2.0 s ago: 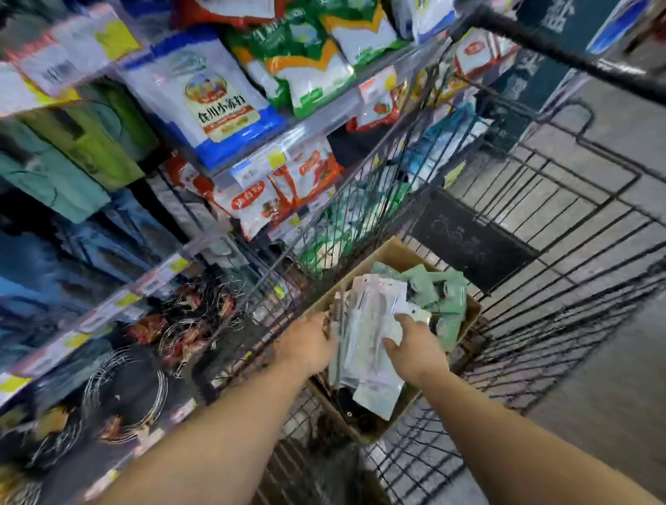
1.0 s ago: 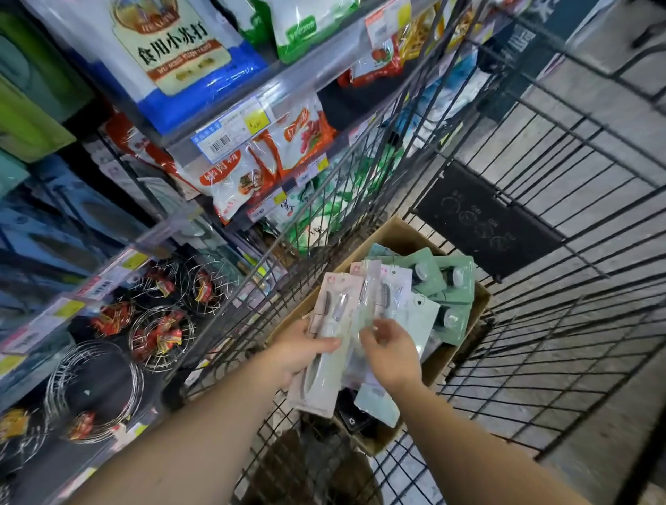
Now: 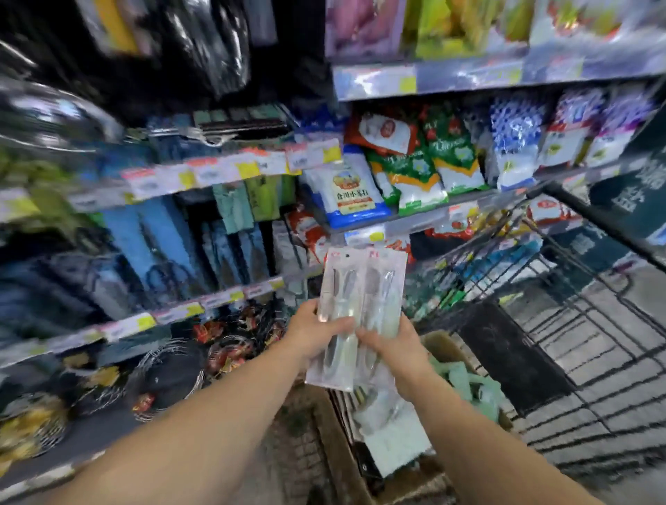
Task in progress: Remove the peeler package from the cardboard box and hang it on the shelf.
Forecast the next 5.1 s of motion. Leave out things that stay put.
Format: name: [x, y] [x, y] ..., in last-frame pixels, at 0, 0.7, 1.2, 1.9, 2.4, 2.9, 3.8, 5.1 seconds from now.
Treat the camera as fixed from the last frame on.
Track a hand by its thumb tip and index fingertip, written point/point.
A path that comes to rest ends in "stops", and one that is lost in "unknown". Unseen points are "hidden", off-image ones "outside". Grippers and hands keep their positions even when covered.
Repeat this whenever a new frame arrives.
pale green peeler in white blister pack: [339, 318] outside hidden hidden outside outside outside outside
pale green peeler in white blister pack: [383, 309] outside hidden hidden outside outside stops

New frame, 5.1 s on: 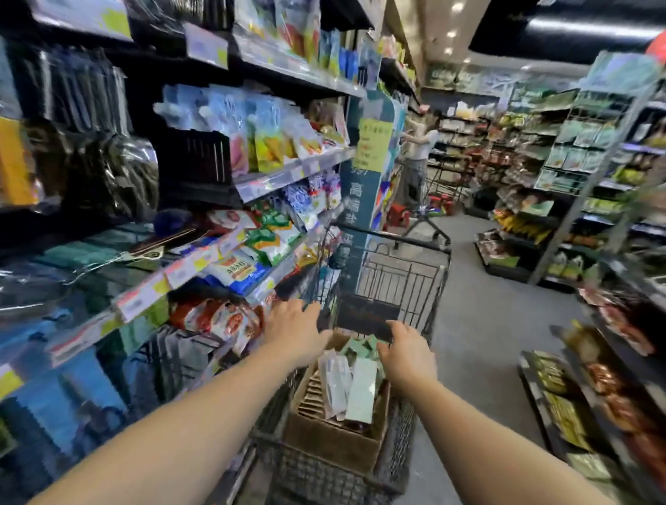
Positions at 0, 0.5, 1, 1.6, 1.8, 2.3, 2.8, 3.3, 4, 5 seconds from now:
pale green peeler in white blister pack: [331, 382] [331, 382] [331, 382] [317, 385] [314, 388] [316, 350] [219, 409] hidden hidden hidden
pale green peeler in white blister pack: [362, 389] [362, 389] [362, 389] [354, 395] [353, 398] [337, 362] [245, 393] hidden hidden hidden
left hand: [332, 327]/[316, 301] [322, 341]/[306, 325] [326, 379]/[310, 369] [333, 376]/[322, 374] [331, 377]/[315, 377] [333, 339]/[320, 339] [257, 382]/[220, 401] unknown
right hand: [381, 339]/[389, 316] [354, 353]/[363, 346] [342, 383]/[344, 382] [353, 377]/[367, 377] [357, 384]/[362, 380] [333, 337]/[330, 338] [248, 393]/[235, 398] unknown

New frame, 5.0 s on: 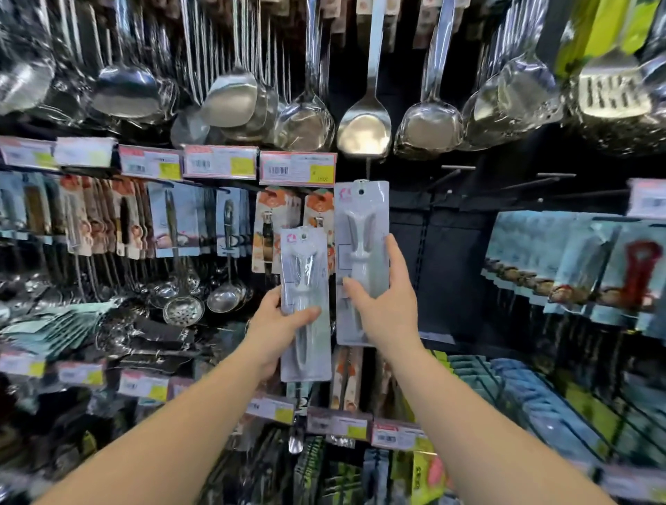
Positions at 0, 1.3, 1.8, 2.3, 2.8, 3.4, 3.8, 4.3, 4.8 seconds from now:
pale green peeler in white blister pack: [305, 304] [363, 261] [365, 264] [361, 234] stops
left hand: [321, 312]/[305, 291] [374, 278]/[360, 247] [378, 273]/[364, 248] [430, 326]/[403, 288] outside unknown
right hand: [349, 276]/[388, 231] [371, 277]/[379, 251] [375, 280]/[374, 249] [458, 335]/[479, 317] outside unknown

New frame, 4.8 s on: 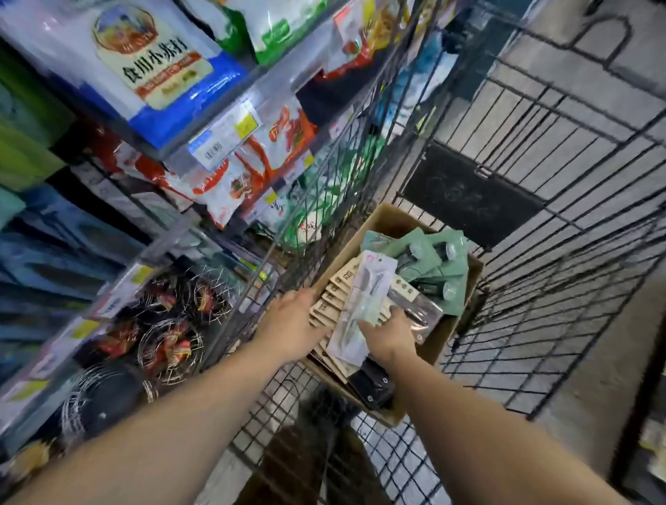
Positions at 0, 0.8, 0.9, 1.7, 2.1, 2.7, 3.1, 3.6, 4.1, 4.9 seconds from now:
pale green peeler in white blister pack: [361, 307] [344, 316] [338, 316] [326, 321] [239, 337] hidden hidden hidden hidden hidden
gray Y-peeler on beige and black card: [409, 307] [409, 307] [409, 307] [385, 306] [321, 316] hidden hidden hidden hidden hidden
left hand: [333, 326]/[312, 287] [348, 339]/[332, 311] [344, 342]/[329, 316] [351, 334]/[324, 322] [270, 363]/[237, 350] unknown
right hand: [361, 319]/[390, 309] [342, 322]/[340, 321] [347, 311]/[347, 316] [383, 319]/[396, 312] [304, 356]/[332, 317] unknown

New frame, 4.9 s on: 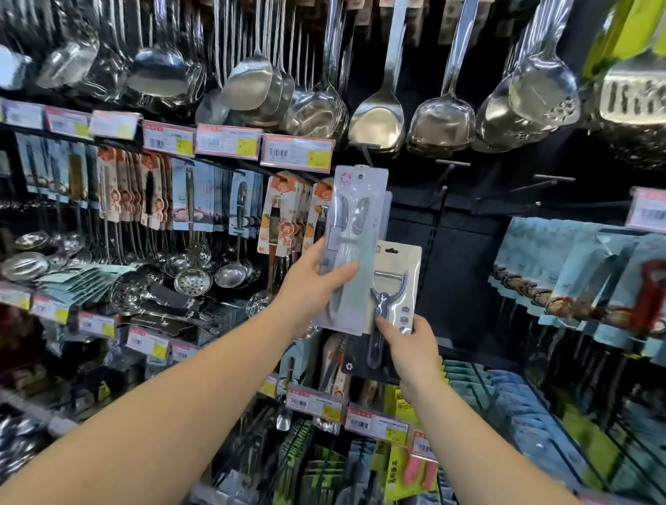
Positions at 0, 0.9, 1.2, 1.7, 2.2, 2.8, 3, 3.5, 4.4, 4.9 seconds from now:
pale green peeler in white blister pack: [352, 250] [356, 236] stops
gray Y-peeler on beige and black card: [385, 309] [422, 265] [424, 257] [429, 244] stops
left hand: [358, 265]/[348, 242] [425, 273]/[403, 240] [424, 257]/[422, 228] [413, 283]/[380, 247] [573, 401]/[543, 360] unknown
right hand: [380, 314]/[390, 312] [425, 285]/[442, 277] [430, 270]/[442, 263] [434, 288]/[479, 279] [589, 403]/[614, 386] unknown

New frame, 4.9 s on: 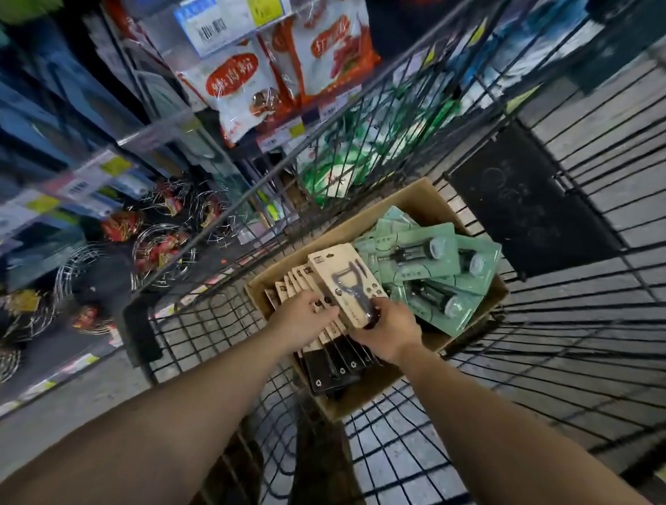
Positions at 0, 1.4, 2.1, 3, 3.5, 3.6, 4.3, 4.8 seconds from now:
gray Y-peeler on beige and black card: [352, 292] [107, 429] hidden hidden hidden hidden hidden hidden
gray Y-peeler on beige and black card: [331, 312] [14, 469] hidden hidden hidden hidden hidden hidden
left hand: [338, 308]/[319, 299] outside/[3, 466] unknown
right hand: [343, 330]/[364, 314] outside/[151, 402] unknown

